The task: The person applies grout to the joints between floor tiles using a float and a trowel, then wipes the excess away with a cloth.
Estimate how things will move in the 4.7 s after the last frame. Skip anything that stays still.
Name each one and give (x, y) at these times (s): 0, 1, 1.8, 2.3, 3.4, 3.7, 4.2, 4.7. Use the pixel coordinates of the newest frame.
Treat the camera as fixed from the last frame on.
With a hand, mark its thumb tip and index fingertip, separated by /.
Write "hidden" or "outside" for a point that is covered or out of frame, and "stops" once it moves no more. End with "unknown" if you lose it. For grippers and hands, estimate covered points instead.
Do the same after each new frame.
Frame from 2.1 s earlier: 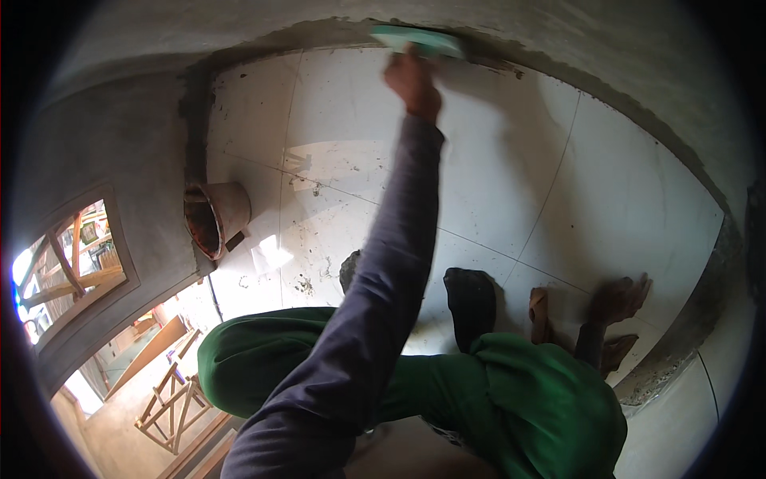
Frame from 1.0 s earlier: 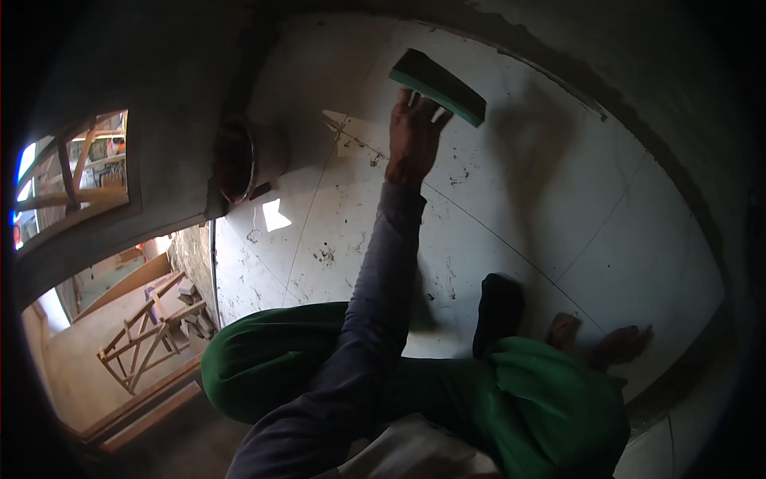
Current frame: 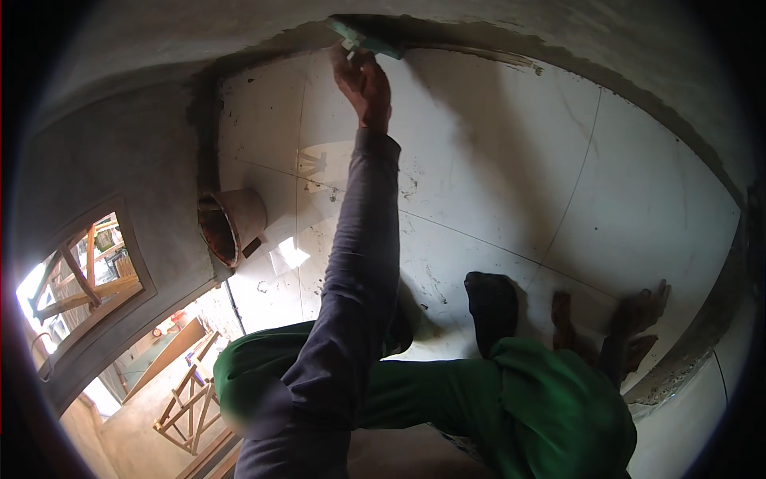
green plastering float: (365, 40) (384, 28) (325, 61) (363, 49) (353, 40) (421, 32) (587, 77) (554, 64)
left hand: (367, 47)/(361, 38) (392, 45)/(372, 38) (327, 68)/(318, 61) (359, 60)/(350, 51) (349, 48)/(340, 38) (428, 49)/(415, 34) (575, 92)/(565, 77) (550, 63)/(551, 68)
right hand: (647, 291)/(650, 287) (647, 289)/(663, 279) stops

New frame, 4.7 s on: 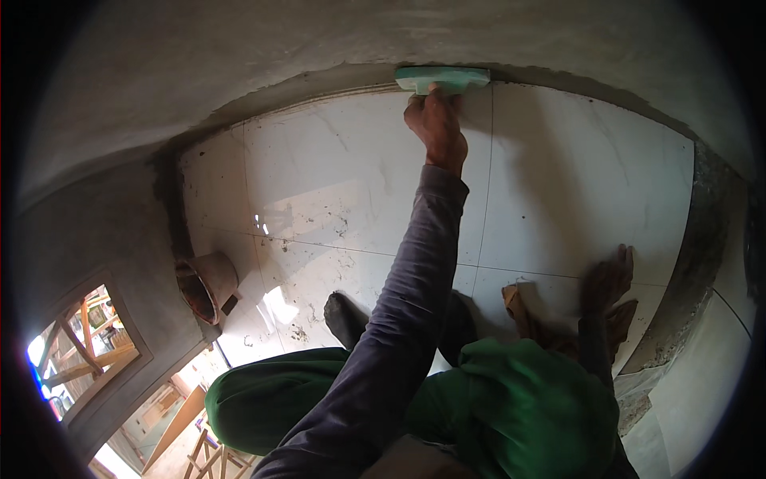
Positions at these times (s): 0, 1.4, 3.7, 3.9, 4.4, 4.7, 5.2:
green plastering float: (442, 79) (418, 84) (269, 339) (258, 316) (250, 299) (263, 308) (264, 308)
orange mortar bucket: (206, 286) (206, 286) (222, 277) (264, 242) (289, 233) stops
wooden-handled trowel: hidden hidden (203, 261) (203, 261) (224, 256) (244, 251) (276, 272)
left hand: (435, 80)/(441, 83) (418, 90)/(398, 83) (271, 343)/(273, 331) (255, 326)/(256, 310) (246, 310)/(245, 294) (258, 318)/(260, 302) (258, 318)/(260, 302)
right hand: (606, 261)/(624, 246) (609, 262)/(625, 245) (216, 236)/(232, 240) (263, 207)/(282, 215) (260, 208)/(276, 197) (263, 237)/(269, 223) (282, 265)/(291, 257)

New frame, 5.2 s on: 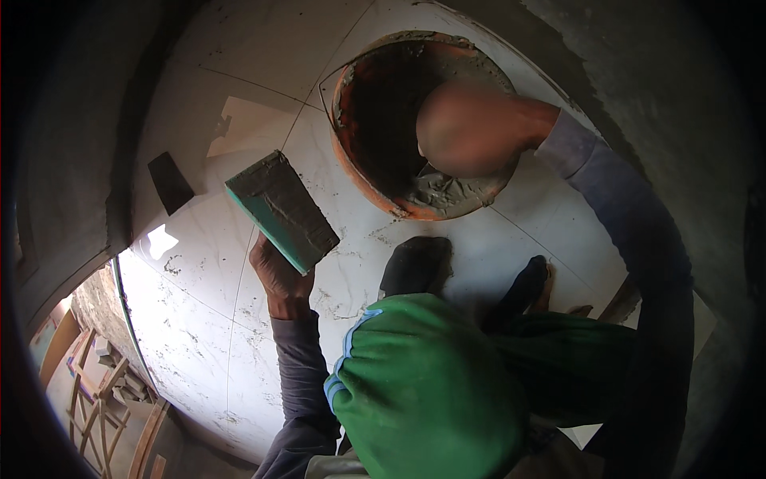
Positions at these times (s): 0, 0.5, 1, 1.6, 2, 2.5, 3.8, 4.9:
green plastering float: (283, 212) (286, 211) (386, 149) (333, 135) (302, 172) (293, 166) (403, 150) (404, 151)
wooden-handled trowel: (431, 162) (441, 145) (524, 114) (519, 161) (461, 168) (485, 177) (475, 97) (446, 66)
left hand: (264, 227)/(278, 202) (267, 228)/(282, 199) (343, 168)/(381, 132) (295, 167)/(331, 126) (277, 198)/(301, 160) (273, 192)/(293, 155) (335, 158)/(390, 129) (343, 169)/(399, 133)
right hand: (448, 158)/(438, 154) (456, 112)/(438, 125) (580, 141)/(548, 101) (549, 170)/(538, 155) (488, 193)/(469, 177) (502, 191)/(496, 176) (505, 149)/(520, 117) (594, 118)/(588, 99)

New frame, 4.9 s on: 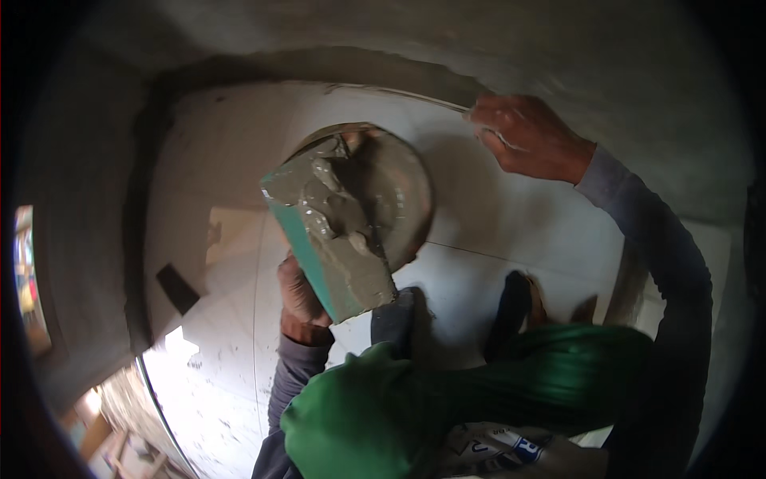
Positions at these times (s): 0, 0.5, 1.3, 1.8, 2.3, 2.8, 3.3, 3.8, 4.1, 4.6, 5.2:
green plastering float: (328, 230) (564, 171) (560, 155) (581, 160) (591, 174) (603, 208) (564, 167) (505, 137) (553, 147) (443, 106) (545, 154)
left hand: (288, 255)/(322, 218) (551, 170)/(563, 159) (556, 159)/(555, 149) (588, 164)/(579, 158) (597, 194)/(588, 184) (535, 234)/(535, 224) (448, 227)/(445, 194) (344, 325)/(338, 296) (289, 330)/(273, 313) (317, 361)/(302, 352) (322, 291)/(308, 292)
right hand: (489, 131)/(475, 118) (522, 250)/(517, 241) (568, 164)/(560, 165) (584, 179)/(580, 179) (571, 195)/(587, 190) (608, 216)/(609, 201) (574, 170)/(574, 158) (517, 141)/(520, 131) (562, 153)/(564, 146) (446, 109)/(465, 104) (558, 151)/(556, 142)

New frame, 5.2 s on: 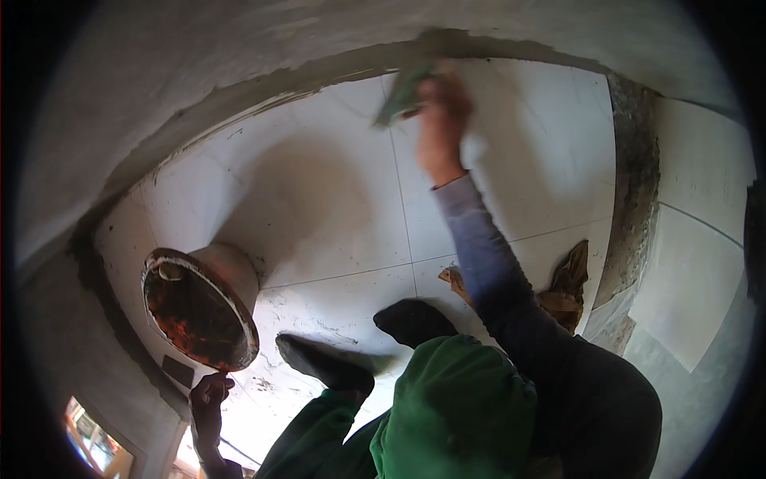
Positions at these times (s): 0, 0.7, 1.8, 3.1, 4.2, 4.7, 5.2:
green plastering float: (405, 95) (339, 88) (328, 100) (323, 88) (384, 77) (355, 76) (243, 158)
left hand: (221, 382)/(224, 373) (237, 414)/(245, 415) (230, 412)/(238, 409) (231, 412)/(239, 408) (223, 396)/(231, 390) (245, 421)/(253, 416) (248, 420)/(256, 415)
right hand: (423, 80)/(419, 63) (351, 90)/(372, 73) (339, 104)/(360, 85) (329, 93)/(353, 75) (389, 81)/(400, 69) (360, 82)/(384, 67) (258, 142)/(255, 123)

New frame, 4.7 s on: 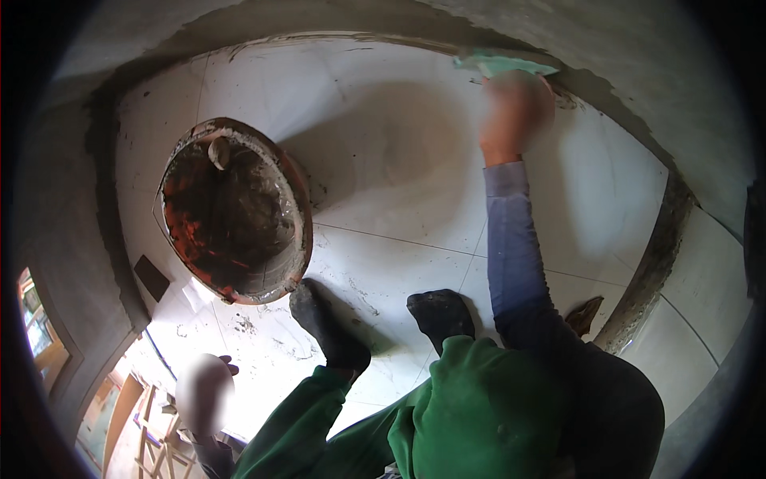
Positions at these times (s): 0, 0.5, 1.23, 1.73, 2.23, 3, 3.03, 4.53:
green plastering float: (506, 65) (371, 74) (474, 229) (495, 208) (507, 181) (430, 209) (422, 217) (382, 215)
wooden-handled trowel: (219, 154) (219, 154) (234, 191) (222, 208) (292, 187) (248, 222) (252, 217) (274, 232)
left hand: (223, 362)/(229, 358) (230, 363)/(236, 358) (243, 156)/(235, 150) (211, 208)/(204, 197) (288, 187)/(282, 179) (218, 234)/(232, 221) (218, 234)/(235, 224) (272, 245)/(270, 241)
right hand: (512, 73)/(532, 73) (403, 68)/(401, 48) (528, 215)/(477, 182) (539, 205)/(515, 178) (525, 197)/(526, 167) (480, 180)/(439, 151) (469, 182)/(423, 150) (394, 216)/(370, 193)

